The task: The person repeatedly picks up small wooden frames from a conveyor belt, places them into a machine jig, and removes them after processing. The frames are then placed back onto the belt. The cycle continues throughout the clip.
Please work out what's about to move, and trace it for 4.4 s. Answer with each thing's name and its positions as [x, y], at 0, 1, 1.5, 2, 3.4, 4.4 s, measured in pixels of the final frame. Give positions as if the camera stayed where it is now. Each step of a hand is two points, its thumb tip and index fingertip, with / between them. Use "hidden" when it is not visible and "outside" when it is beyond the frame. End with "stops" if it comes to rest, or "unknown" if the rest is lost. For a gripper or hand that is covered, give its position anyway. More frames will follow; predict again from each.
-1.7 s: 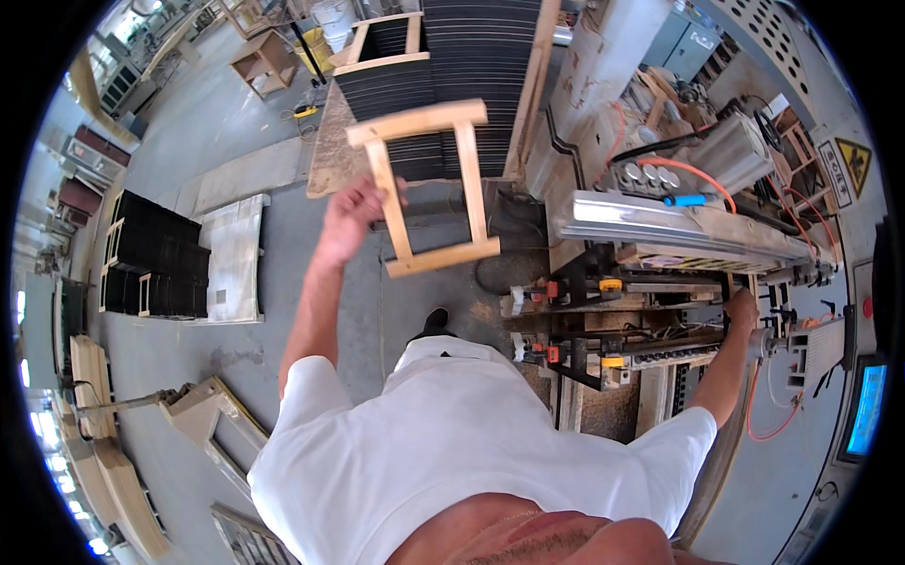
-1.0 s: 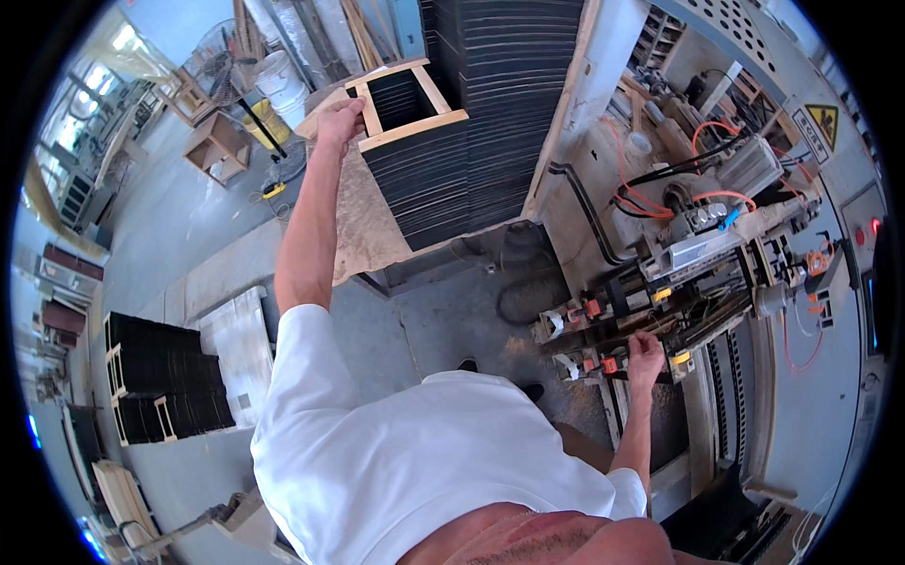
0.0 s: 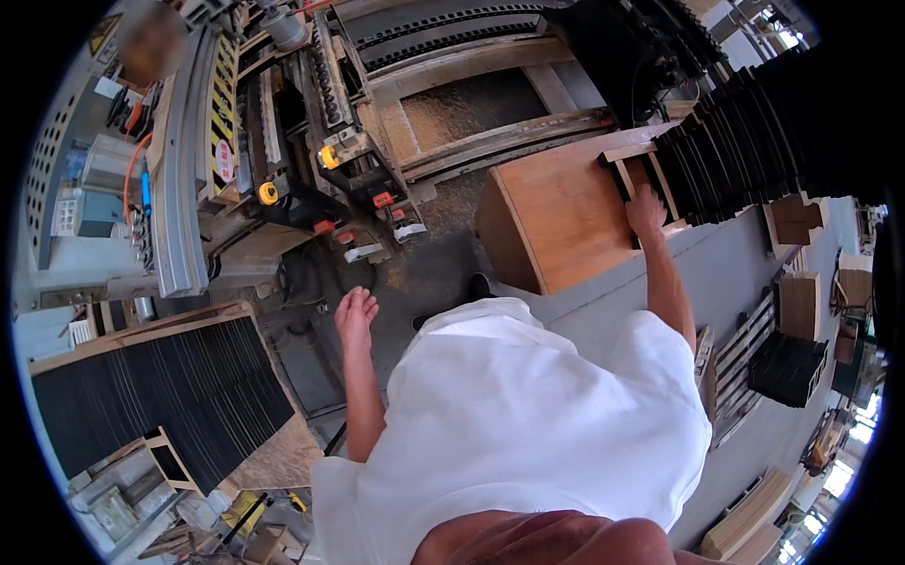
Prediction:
small wooden frame: [266, 54] [266, 54] [271, 65] [273, 101] [297, 275] [299, 296]
small wooden frame: [643, 191] [533, 108] [433, 67] [272, 83] [265, 48] [269, 48]
left hand: [357, 291]/[361, 288] [267, 73]/[281, 79] [276, 78]/[284, 84] [291, 125]/[293, 118] [301, 304]/[304, 298] [307, 317]/[306, 313]
right hand: [628, 194]/[638, 186] [552, 156]/[554, 142] [464, 108]/[461, 94] [298, 109]/[287, 100] [268, 60]/[262, 62] [267, 64]/[260, 62]

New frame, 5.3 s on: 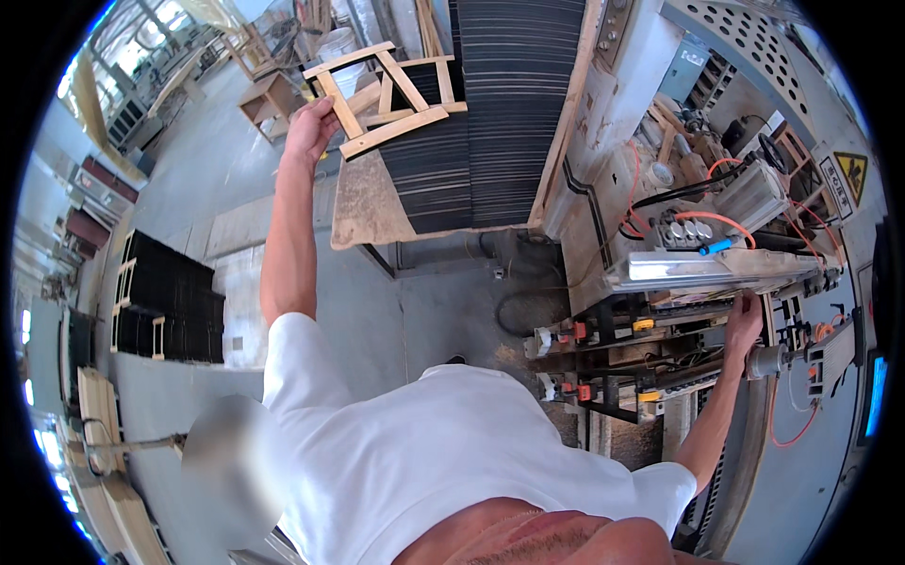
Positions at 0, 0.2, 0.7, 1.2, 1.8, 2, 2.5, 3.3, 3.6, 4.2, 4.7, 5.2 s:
small wooden frame: [373, 99] [412, 89] [417, 84] [425, 88] stops
small wooden frame: [756, 304] [753, 321] [753, 321] [753, 321] [753, 321] [753, 321] [753, 321] [722, 350] [712, 343] [638, 359] [563, 332] [552, 330]
small wooden frame: outside outside outside outside outside outside outside [734, 396] [726, 352] [737, 332] [759, 322] [753, 324]
left hand: [332, 97]/[342, 96] [369, 79]/[375, 80] [433, 126]/[431, 104] [438, 103]/[433, 75] [563, 376]/[572, 367] [605, 382]/[612, 375] [730, 333]/[719, 335] [695, 351]/[696, 350] [693, 347]/[698, 346] [608, 347]/[617, 343] [533, 323]/[539, 320] [530, 324]/[533, 322]
right hand: [738, 297]/[744, 293] [692, 317]/[696, 312] [624, 366]/[627, 364] [608, 446]/[613, 446] outside outside outside [705, 416]/[716, 407] [702, 372]/[713, 362] [720, 344]/[727, 336] [744, 332]/[747, 324] [749, 329]/[749, 323]

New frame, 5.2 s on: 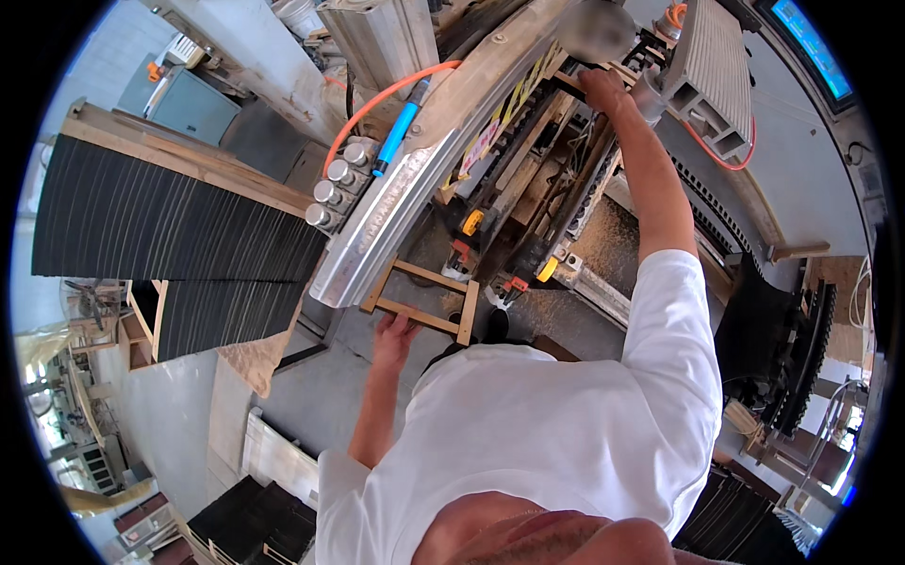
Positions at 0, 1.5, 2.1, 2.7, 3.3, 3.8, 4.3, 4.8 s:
small wooden frame: [421, 297] [171, 358] [155, 275] [142, 315] stops
small wooden frame: [594, 82] [589, 63] [599, 84] [599, 84] [599, 84] [599, 84] [582, 91] [570, 157]
small wooden frame: [648, 478] [648, 478] [648, 478] [648, 478] [650, 468] [660, 438] [667, 375] [613, 173]
left hand: [402, 312]/[406, 304] [157, 396]/[155, 380] [132, 301]/[136, 300] [410, 341]/[415, 339] [492, 312]/[495, 307] [562, 147]/[562, 149] [576, 86]/[570, 92] [546, 182]/[553, 177]
right hand: [595, 91]/[589, 86] [567, 74]/[570, 58] [538, 245]/[539, 237] [653, 421]/[664, 419] [633, 456]/[646, 453] [651, 439]/[661, 432] [644, 402]/[655, 391] [597, 206]/[592, 190]

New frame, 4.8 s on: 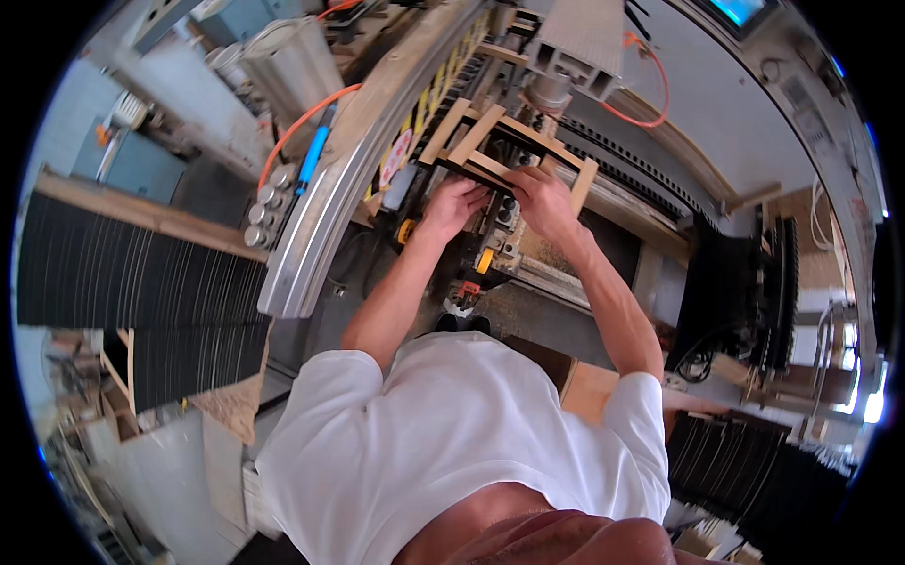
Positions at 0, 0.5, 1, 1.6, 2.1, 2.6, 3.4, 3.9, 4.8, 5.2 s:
small wooden frame: [484, 153] [475, 188] [423, 293] [371, 311] [393, 315] [390, 322] [233, 383] [114, 367] [113, 354] [114, 363]
small wooden frame: [523, 155] [500, 139] [489, 108] [504, 70] [499, 70] [488, 71] [498, 64] [510, 75] stops
left hand: [470, 182]/[476, 176] [458, 187]/[460, 182] [395, 315]/[402, 298] [354, 333]/[358, 324] [378, 330]/[382, 325] [380, 336]/[382, 331] [232, 428]/[226, 413] [105, 401]/[105, 393] [138, 353]/[129, 339] [215, 350]/[214, 333]
right hand: [519, 192]/[511, 178] [497, 168]/[488, 149] [493, 137]/[479, 123] [502, 89]/[493, 81] [495, 90]/[492, 87] [495, 83]/[487, 78] [478, 83]/[479, 68] [414, 241]/[410, 235] [456, 383]/[458, 374] [510, 430]/[516, 421]

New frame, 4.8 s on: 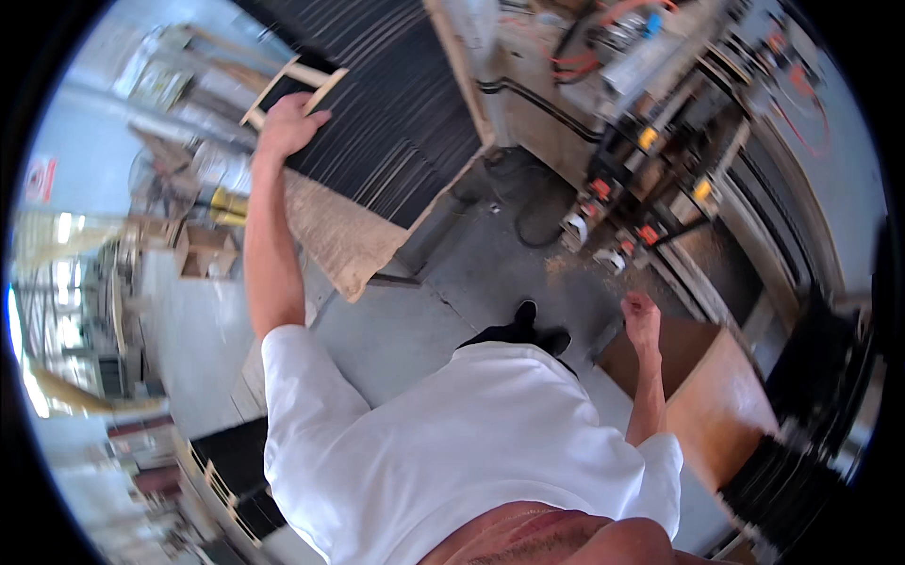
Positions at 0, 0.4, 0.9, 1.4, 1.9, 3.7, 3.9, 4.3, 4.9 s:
small wooden frame: [724, 78] [724, 78] [724, 78] [724, 78] [724, 78] [724, 78] [724, 78] [720, 78] [713, 111]
small wooden frame: hidden hidden hidden hidden hidden hidden hidden [833, 310] [753, 135]
tall stack of black-edged wooden frames: [785, 494] [785, 494] [785, 494] [778, 496] [773, 488] [832, 464] stops
left hand: [325, 113]/[317, 102] [499, 102]/[502, 91] [754, 360]/[737, 360] [789, 429]/[777, 437] [784, 430]/[778, 438] [693, 216]/[695, 221] [708, 122]/[709, 126] [709, 78]/[706, 91] [697, 129]/[699, 126]
right hand: [626, 303]/[629, 296] [664, 364]/[671, 357] [702, 514]/[697, 504] [731, 521]/[740, 504] [723, 510]/[732, 495] unknown

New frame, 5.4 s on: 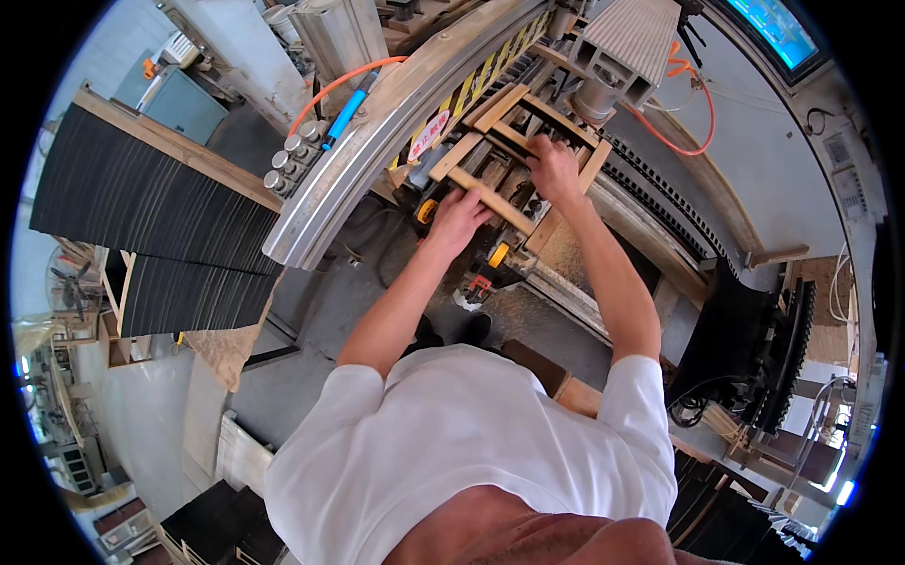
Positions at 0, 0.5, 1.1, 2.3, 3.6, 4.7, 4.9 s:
small wooden frame: [495, 181] [392, 290] [363, 293] [264, 323] [110, 280] stops
small wooden frame: [542, 136] [542, 100] [552, 75] [543, 72] [558, 87] stops
left hand: [476, 189]/[482, 183] [358, 308]/[367, 296] [342, 311]/[346, 304] [243, 348]/[242, 335] [179, 324]/[190, 317] [486, 308]/[490, 306] [497, 219]/[502, 223]
right hand: [535, 160]/[535, 146] [535, 122]/[533, 109] [550, 90]/[543, 85] [547, 85]/[543, 77] [464, 310]/[467, 285] unknown

